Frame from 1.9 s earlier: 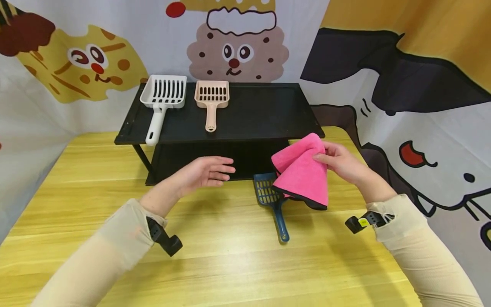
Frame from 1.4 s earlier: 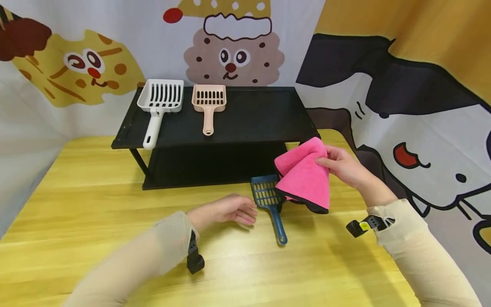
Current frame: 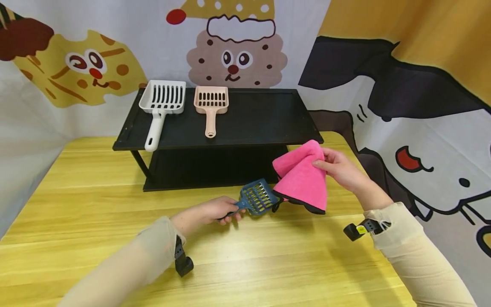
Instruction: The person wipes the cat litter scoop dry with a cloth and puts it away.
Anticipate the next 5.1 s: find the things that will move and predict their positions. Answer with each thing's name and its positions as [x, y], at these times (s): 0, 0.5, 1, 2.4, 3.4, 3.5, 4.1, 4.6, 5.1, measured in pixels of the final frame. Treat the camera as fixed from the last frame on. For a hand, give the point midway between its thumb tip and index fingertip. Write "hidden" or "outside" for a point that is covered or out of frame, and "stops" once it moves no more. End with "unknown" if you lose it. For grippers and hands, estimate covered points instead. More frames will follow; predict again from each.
blue litter scoop: [250, 201] [232, 195] [238, 192] [233, 197] [240, 202] [239, 200] [228, 191] [226, 184] [226, 183]
pink cloth: [303, 177] [297, 176] [283, 176] [283, 201] [262, 195] [265, 194] [283, 186] [258, 200] [263, 197]
left hand: [243, 212] [217, 200] [222, 194] [218, 199] [226, 198] [224, 197] [210, 196] [216, 194] [218, 196]
right hand: [311, 159] [303, 156] [280, 161] [270, 186] [251, 182] [255, 181] [277, 165] [254, 175] [259, 174]

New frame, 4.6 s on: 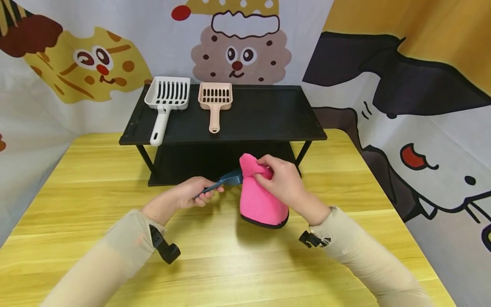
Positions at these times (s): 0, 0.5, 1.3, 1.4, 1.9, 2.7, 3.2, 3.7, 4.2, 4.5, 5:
blue litter scoop: [229, 179] [230, 178] [232, 192] [233, 193] [236, 198] [239, 192] [245, 193] [239, 192] [229, 188] [224, 186] [232, 184]
pink cloth: [261, 195] [266, 193] [282, 180] [280, 182] [272, 194] [261, 175] [254, 172] [259, 177] [269, 186] [277, 184] [299, 185]
left hand: [219, 189] [221, 191] [216, 191] [217, 192] [223, 193] [219, 187] [225, 188] [217, 189] [209, 187] [205, 186] [212, 185]
right hand: [257, 171] [262, 170] [274, 159] [268, 162] [253, 176] [263, 165] [255, 168] [259, 168] [269, 168] [282, 166] [305, 165]

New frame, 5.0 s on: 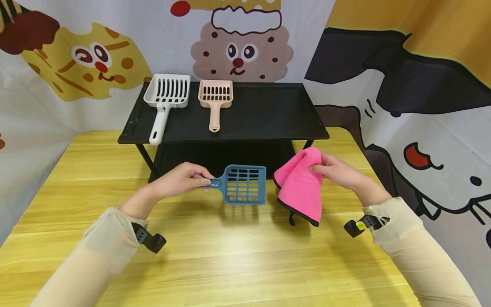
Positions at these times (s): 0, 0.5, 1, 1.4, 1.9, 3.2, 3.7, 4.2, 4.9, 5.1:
blue litter scoop: [232, 184] [252, 164] [263, 147] [264, 136] [266, 126] [268, 118] [268, 117] [269, 110] [268, 103] [268, 103]
pink cloth: [301, 185] [306, 189] [305, 190] [305, 191] [302, 192] [311, 201] stops
left hand: [212, 184] [229, 174] [244, 162] [251, 155] [259, 142] [275, 153] [279, 152] [282, 145] [284, 141] [282, 154]
right hand: [307, 165] [311, 167] [311, 170] [311, 171] [309, 171] [316, 179] [318, 181] [318, 182] [318, 180] [318, 178]

